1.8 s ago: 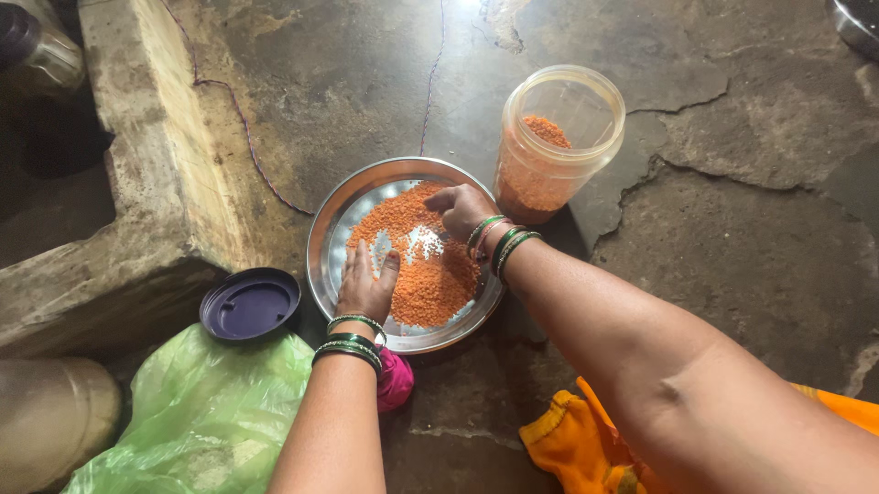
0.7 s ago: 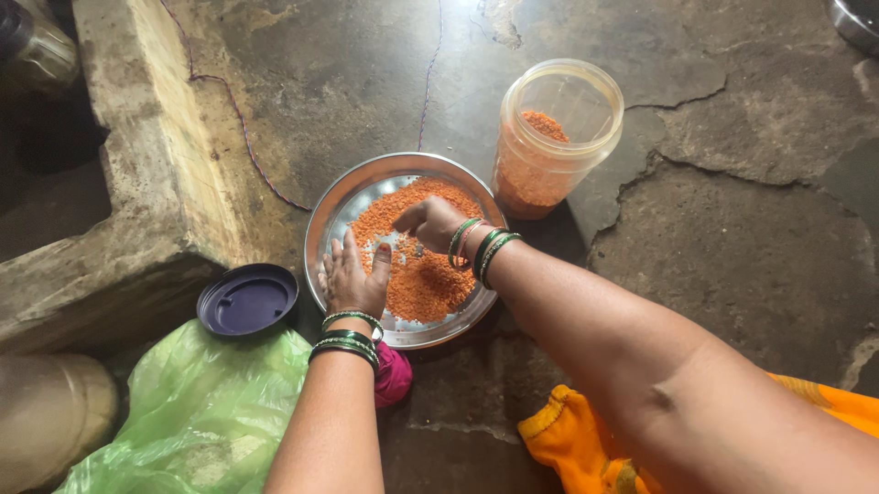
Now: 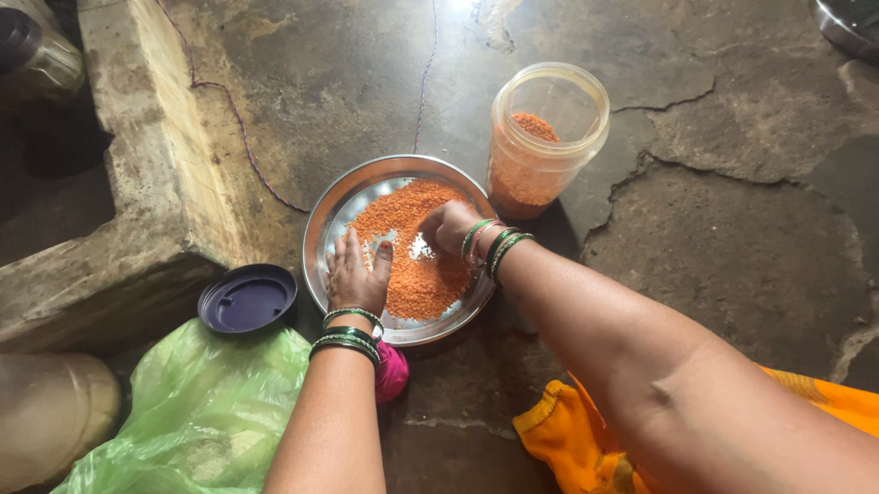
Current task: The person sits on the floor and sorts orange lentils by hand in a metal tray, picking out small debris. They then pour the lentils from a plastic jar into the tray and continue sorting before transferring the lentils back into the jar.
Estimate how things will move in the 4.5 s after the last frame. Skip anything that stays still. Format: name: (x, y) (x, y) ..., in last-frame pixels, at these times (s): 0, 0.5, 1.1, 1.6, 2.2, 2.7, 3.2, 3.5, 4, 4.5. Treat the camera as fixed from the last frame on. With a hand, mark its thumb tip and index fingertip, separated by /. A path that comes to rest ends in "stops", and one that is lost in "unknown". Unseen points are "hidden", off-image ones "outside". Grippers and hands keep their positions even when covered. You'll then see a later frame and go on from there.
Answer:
left hand: (390, 243)/(347, 228) (384, 201)/(348, 196) (394, 181)/(369, 179) (365, 197)/(339, 197) (344, 226)/(319, 225) (350, 228)/(326, 228) (349, 230)/(323, 228) (357, 232)/(331, 231) (364, 234)/(340, 233) (369, 236)/(343, 233)
right hand: (446, 236)/(424, 234) (445, 126)/(431, 100) (485, 111)/(521, 114) (419, 160)/(402, 159) (414, 245)/(398, 235) (425, 288)/(399, 302) (436, 221)/(414, 214) (430, 262)/(407, 272) (440, 228)/(414, 215) (420, 287)/(401, 298)

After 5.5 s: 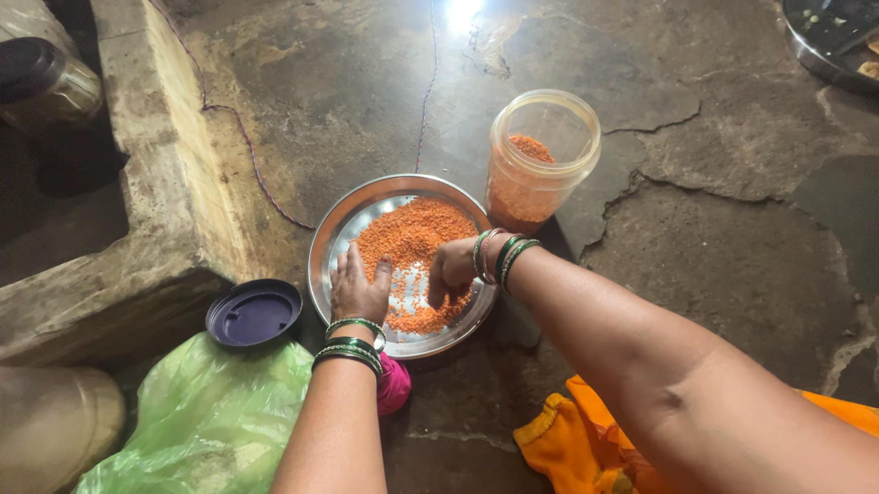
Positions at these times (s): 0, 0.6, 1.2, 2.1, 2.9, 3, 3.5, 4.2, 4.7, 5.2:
left hand: (387, 256)/(348, 240) (388, 254)/(354, 243) (380, 256)/(356, 249) (379, 254)/(357, 252) (382, 260)/(359, 252) (382, 261)/(359, 255) (387, 256)/(369, 254) (386, 258)/(367, 256) stops
right hand: (454, 282)/(434, 301) (453, 234)/(425, 227) (414, 320)/(393, 319) (435, 265)/(413, 226) (444, 255)/(421, 238) (451, 234)/(428, 220) (414, 300)/(390, 293) (450, 323)/(442, 329) (429, 270)/(403, 264) (416, 292)/(393, 291)

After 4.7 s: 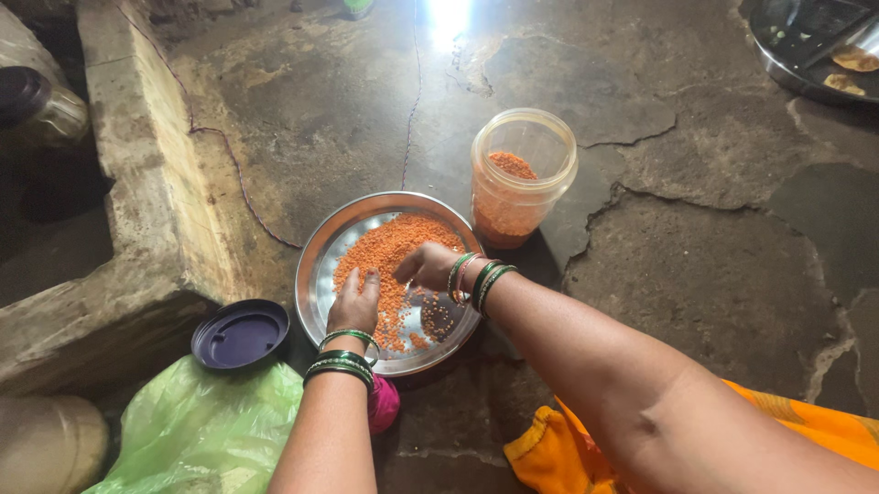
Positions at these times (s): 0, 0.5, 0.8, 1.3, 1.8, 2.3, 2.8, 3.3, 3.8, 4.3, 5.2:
round steel tray: (393, 283) (393, 283) (393, 283) (393, 283) (392, 281) (367, 272) (377, 280) (380, 270) (381, 270) (384, 265) (392, 272)
clear plastic jar: (519, 180) (519, 180) (519, 180) (519, 180) (519, 180) (519, 180) (519, 180) (519, 180) (522, 181) (532, 172) (278, 263)
left hand: (373, 269)/(353, 268) (372, 272)/(352, 270) (375, 273)/(338, 257) (351, 292)/(304, 278) (341, 292)/(301, 278) (269, 290)/(264, 294) (293, 314)/(284, 322) (327, 293)/(293, 293) (345, 250)/(314, 249) (351, 224)/(327, 230) (161, 294)/(233, 267)
right hand: (419, 281)/(393, 277) (406, 304)/(384, 303) (417, 239)/(401, 223) (443, 264)/(455, 220) (455, 225)/(473, 222) (460, 234)/(460, 230) (460, 244)/(461, 242) (433, 248)/(426, 231) (476, 161)/(502, 155) (513, 111)/(519, 128) (348, 172)/(348, 207)

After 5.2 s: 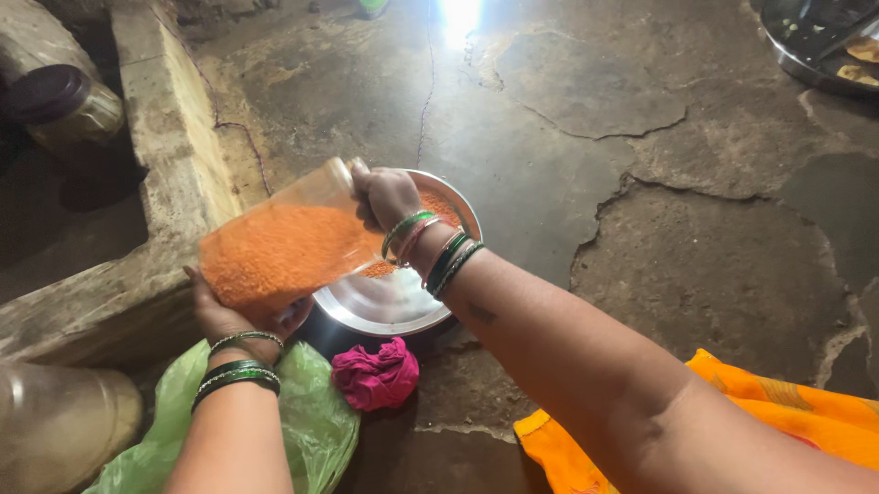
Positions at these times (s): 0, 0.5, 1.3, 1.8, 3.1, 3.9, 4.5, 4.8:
clear plastic jar: (290, 243) (287, 266) (303, 272) (307, 271) (321, 270) (334, 251) (335, 240) (336, 230)
left hand: (184, 266)/(249, 247) (167, 277)/(224, 267) (182, 265)/(253, 264) (185, 258)/(254, 264) (196, 250)/(256, 254) (219, 229)/(257, 236) (222, 207)/(242, 215) (222, 194)/(248, 205)
right hand: (355, 158)/(356, 191) (365, 214)/(361, 236) (387, 234)/(383, 249) (392, 233)/(387, 249) (403, 239)/(406, 253) (418, 235)/(420, 243) (418, 236)/(414, 244) (418, 231)/(412, 240)

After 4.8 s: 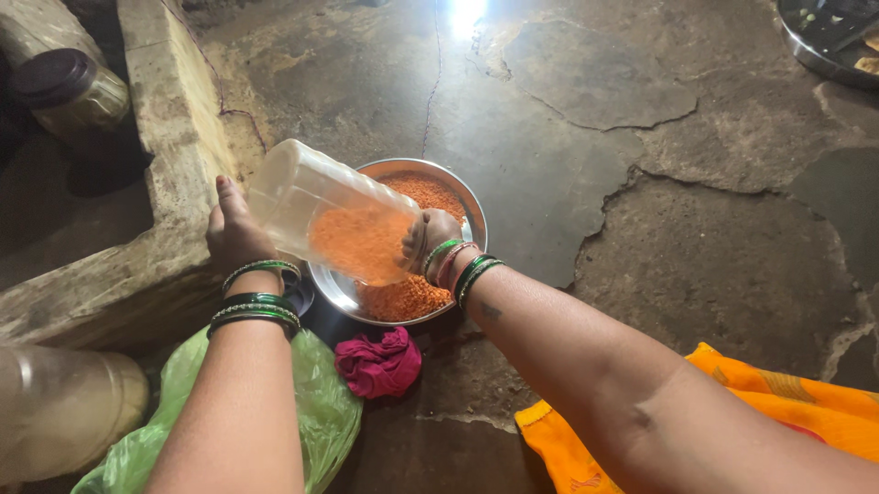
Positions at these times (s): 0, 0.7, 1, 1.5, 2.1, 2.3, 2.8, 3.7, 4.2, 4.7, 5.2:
clear plastic jar: (336, 214) (351, 189) (354, 175) (362, 167) (375, 148) (383, 141) (414, 136) (338, 177) (352, 150) (489, 33) (549, 75)
left hand: (217, 176)/(245, 188) (248, 142)/(276, 148) (245, 133)/(262, 130) (258, 175)/(263, 176) (264, 185)/(292, 180) (266, 182)/(280, 171) (293, 163)/(316, 161) (297, 177)/(308, 156) (286, 188)/(325, 203) (295, 172)/(318, 175) (337, 186)/(326, 193)
right hand: (421, 216)/(415, 226) (407, 203)/(396, 206) (385, 193)/(372, 195) (420, 193)/(408, 188) (435, 192)/(429, 188) (437, 188)/(423, 185) (440, 169)/(415, 179) (416, 156)/(390, 164) (436, 90)/(435, 113) (438, 21)/outside (508, 66)/(528, 43)

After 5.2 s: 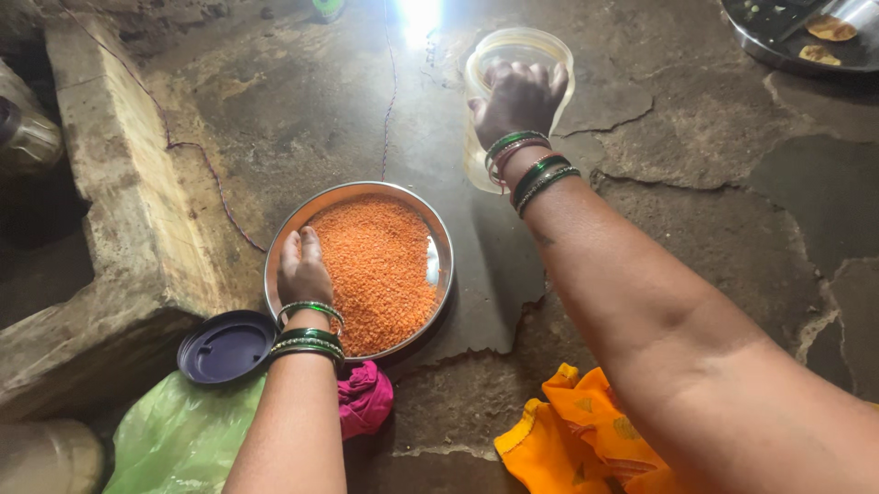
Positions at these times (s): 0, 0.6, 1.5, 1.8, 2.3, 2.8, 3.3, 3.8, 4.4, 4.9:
round steel tray: (360, 272) (360, 272) (358, 270) (360, 270) (370, 286) (367, 298) stops
clear plastic jar: (512, 110) (530, 136) (532, 148) stops
pile of orange lentils: (368, 273) (368, 273) (368, 273) (368, 273) (368, 273) (363, 298) stops
left hand: (305, 229)/(295, 236) (295, 249)/(280, 257) (297, 257)/(275, 267) (305, 262)/(272, 279) (312, 319)/(291, 334) (296, 334)/(286, 339) (301, 338)/(266, 326) (305, 301)/(293, 304) (343, 302)/(301, 290) (337, 294)/(287, 279)
right hand: (471, 101)/(489, 78) (502, 124)/(518, 104) (438, 241)/(442, 220) (443, 222)/(435, 212) (424, 209)/(412, 195) (388, 250)/(384, 236) (352, 307)/(345, 274) (374, 252)/(345, 247) (405, 236)/(391, 231) (418, 273)/(389, 290)

